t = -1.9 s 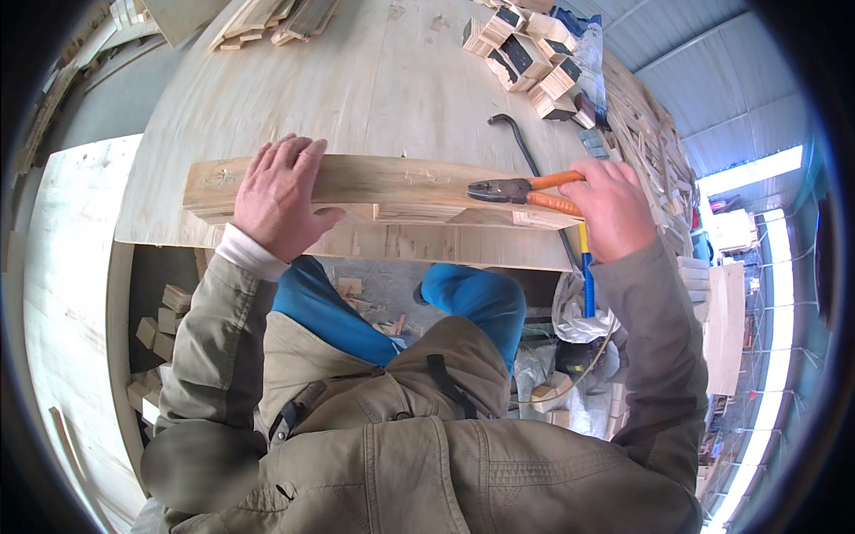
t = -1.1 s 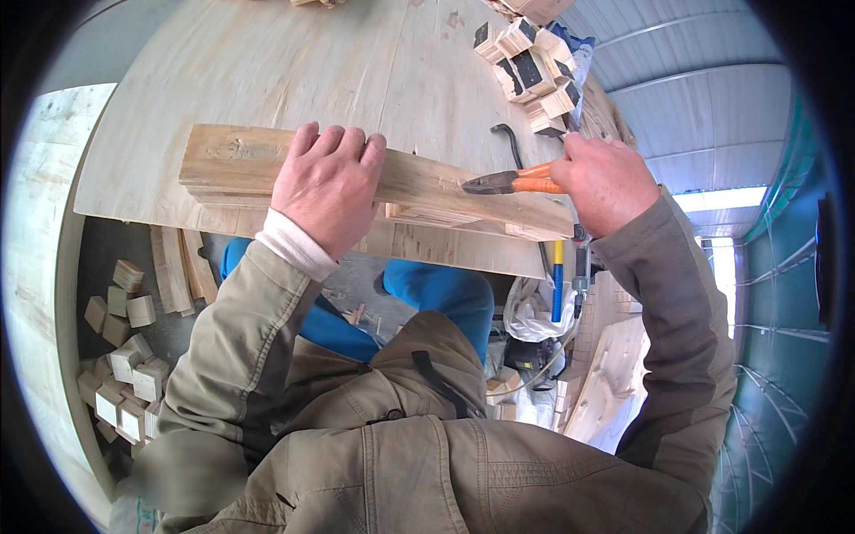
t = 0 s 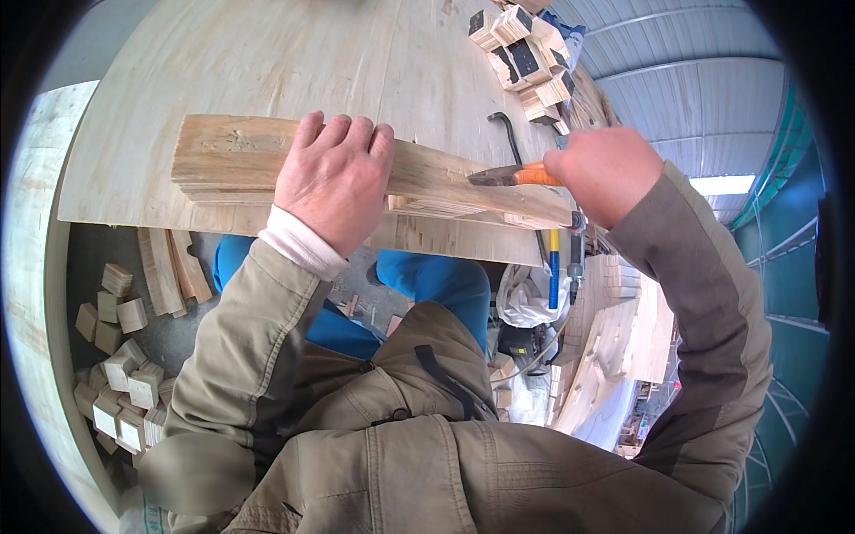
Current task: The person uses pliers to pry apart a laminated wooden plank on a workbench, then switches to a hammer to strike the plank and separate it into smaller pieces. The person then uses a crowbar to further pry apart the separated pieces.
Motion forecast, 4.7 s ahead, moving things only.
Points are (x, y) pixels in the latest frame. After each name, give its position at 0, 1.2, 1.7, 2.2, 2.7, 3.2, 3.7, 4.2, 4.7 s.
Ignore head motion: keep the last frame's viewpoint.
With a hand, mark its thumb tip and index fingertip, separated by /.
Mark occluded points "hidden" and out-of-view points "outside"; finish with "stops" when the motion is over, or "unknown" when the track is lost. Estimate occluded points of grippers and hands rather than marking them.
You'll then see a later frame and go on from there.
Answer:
laminated wooden plank with spacer blocks: (398, 176) (416, 177) (414, 175) (426, 184) (427, 174) stops
orange-handled pliers: (514, 175) (507, 198) (509, 195) (494, 226) (490, 212) (476, 219) (450, 275) (445, 288) (447, 278)
left hand: (364, 179)/(381, 130) (354, 172)/(377, 136) (350, 173)/(372, 134) (348, 173)/(379, 136) (354, 149)/(371, 125) (340, 152)/(365, 123) (335, 150)/(360, 123) (331, 146)/(359, 113) (334, 149)/(359, 113)
right hand: (582, 181)/(572, 175) (526, 224)/(535, 210) (538, 230)/(543, 214) (512, 265)/(517, 254) (495, 252)/(505, 252) (468, 257)/(477, 260) (464, 304)/(475, 300) (480, 307)/(469, 295) (471, 305)/(464, 289)

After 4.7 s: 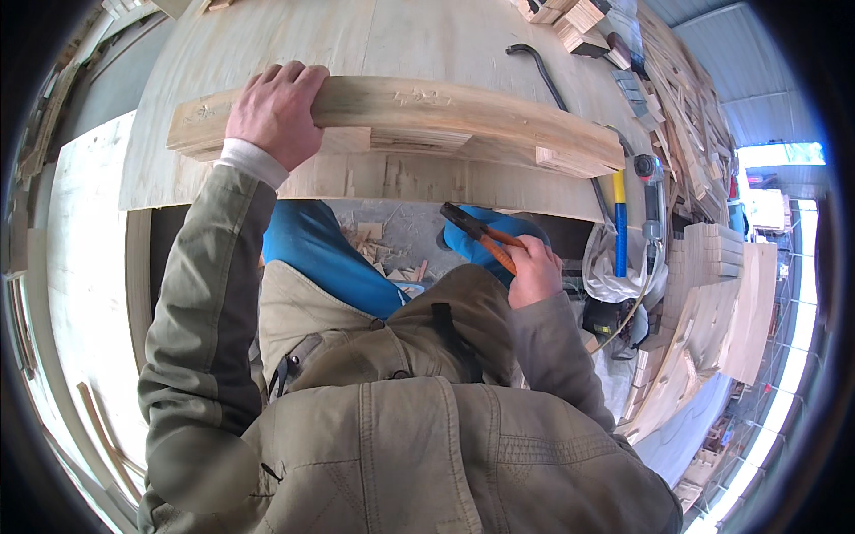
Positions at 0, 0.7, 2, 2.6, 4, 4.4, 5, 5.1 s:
laminated wooden plank with spacer blocks: (412, 112) (413, 112) (404, 138) (389, 133) (384, 111) (397, 110) (414, 103) (414, 102)
orange-handled pliers: (482, 234) (490, 238) (456, 227) (467, 219) (468, 225) (461, 221) (451, 235) (452, 236)
left hand: (307, 113)/(319, 75) (305, 112)/(318, 77) (328, 166)/(322, 109) (343, 163)/(331, 100) (332, 134)/(315, 68) (234, 189)/(211, 173) (263, 101)/(296, 88) (267, 88)/(299, 77)
right hand: (512, 266)/(503, 247) (521, 279)/(516, 255) (470, 302)/(447, 276) (478, 303)/(455, 273) (483, 299)/(463, 274) (475, 289)/(458, 270) (465, 297)/(450, 278) (467, 299)/(452, 279)

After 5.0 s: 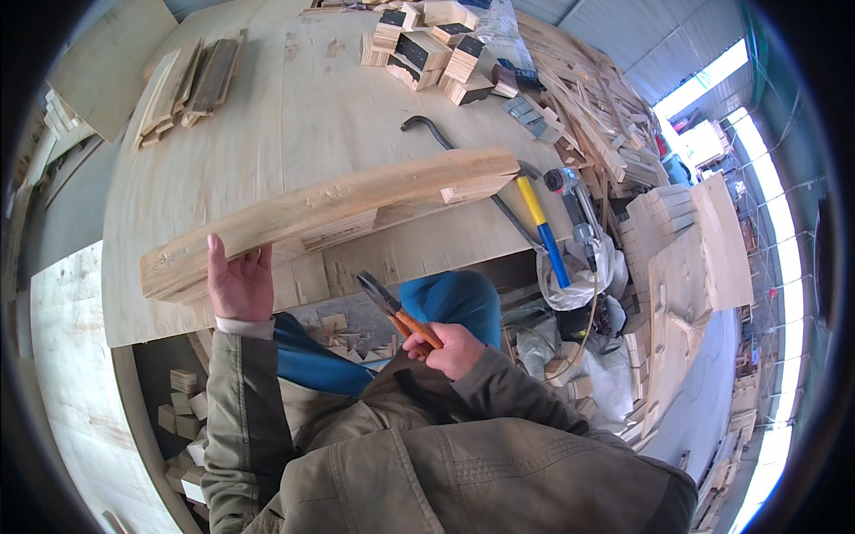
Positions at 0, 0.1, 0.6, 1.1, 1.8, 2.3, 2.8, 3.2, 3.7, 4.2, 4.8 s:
laminated wooden plank with spacer blocks: (331, 210) (331, 209) (198, 200) (116, 111) (399, 132) (303, 218) (301, 240) (303, 244) (307, 241) stops
orange-handled pliers: (397, 311) (398, 312) (413, 312) (421, 310) (510, 291) (479, 297) (450, 304) (444, 304) (445, 300) stops
right hand: (427, 359)/(409, 347) (429, 359)/(410, 347) (435, 357)/(421, 347) (443, 357)/(428, 346) (504, 362)/(495, 336) (483, 367)/(469, 340) (463, 369)/(446, 347) (460, 370)/(442, 346) (463, 362)/(451, 343) (455, 338)/(432, 334) (443, 328)/(432, 338)

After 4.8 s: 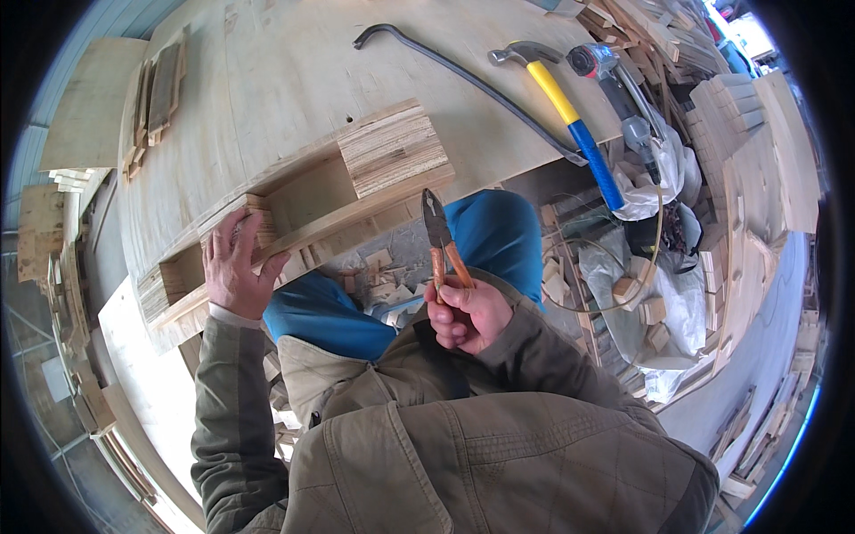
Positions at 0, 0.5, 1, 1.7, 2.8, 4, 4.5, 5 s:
laminated wooden plank with spacer blocks: (267, 218) (266, 213) (293, 196) (306, 176) (296, 202) (300, 198) stops
orange-handled pliers: (441, 240) (435, 230) (460, 187) (448, 170) (471, 202) (482, 194) stops
left hand: (286, 251)/(261, 216) (292, 243)/(276, 235) (331, 227)/(311, 222) (338, 213)/(314, 215) (292, 207)/(271, 220) stops
right hand: (442, 285)/(432, 298) (425, 274)/(420, 287) (433, 230)/(428, 239) (410, 201)/(407, 209) (468, 256)/(452, 237) (489, 242)/(475, 224) (489, 240)/(481, 233) (484, 245)/(486, 238)

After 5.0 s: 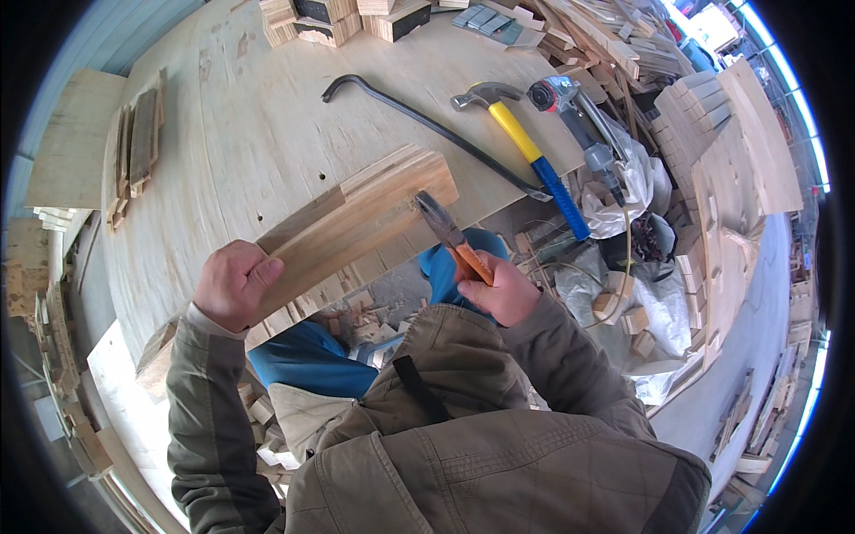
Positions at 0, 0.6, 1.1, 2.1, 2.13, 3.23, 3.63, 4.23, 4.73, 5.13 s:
laminated wooden plank with spacer blocks: (283, 254) (291, 257) (292, 258) (281, 250) (280, 251) (266, 240) (265, 237) (270, 236) (264, 234) (261, 224)
orange-handled pliers: (454, 238) (460, 238) (468, 231) (470, 210) (469, 210) (415, 313) (413, 310) (398, 329) (403, 319) (413, 313)
left hand: (277, 261)/(254, 278) (284, 260)/(257, 277) (286, 254)/(263, 272) (280, 229)/(261, 249) (279, 229)/(261, 249) (271, 212)/(257, 233) (269, 210)/(253, 233) (265, 214)/(251, 234) (266, 208)/(253, 228) (264, 198)/(253, 214)
right hand: (458, 287)/(459, 280) (470, 280)/(479, 271) (483, 274)/(493, 258) (484, 249)/(497, 222) (481, 250)/(495, 224) (440, 338)/(434, 316) (437, 336)/(430, 315) (424, 344)/(424, 329) (434, 340)/(428, 312) (447, 329)/(435, 303)

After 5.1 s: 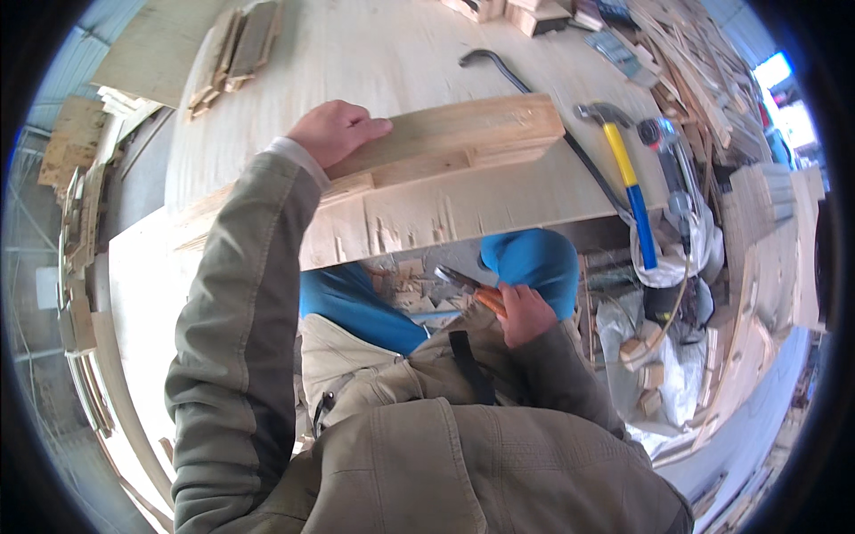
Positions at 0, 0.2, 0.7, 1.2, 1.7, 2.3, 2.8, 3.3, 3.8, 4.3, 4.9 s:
laminated wooden plank with spacer blocks: (361, 155) (350, 159) (333, 169) (333, 169) (333, 169) (333, 169) (331, 169) (248, 121) (270, 23) outside outside
orange-handled pliers: (477, 288) (477, 288) (473, 289) (463, 306) (469, 301) (476, 282) (486, 280) (490, 260) (524, 227) (665, 113) (675, 72)
left hand: (384, 127)/(363, 140) (381, 111)/(357, 118) (360, 274)/(356, 254) (419, 312)/(423, 292) (391, 292)/(383, 280) (297, 241)/(294, 224) (242, 176)/(263, 160) (127, 114)/(165, 79) unknown
right hand: (502, 314)/(500, 285) (501, 317)/(503, 285) (499, 316)/(496, 285) (488, 332)/(485, 300) (489, 330)/(488, 297) (495, 314)/(498, 276) (499, 314)/(503, 276) (502, 308)/(503, 268) (535, 283)/(533, 231) (632, 184)/(640, 128) (676, 124)/(693, 96)

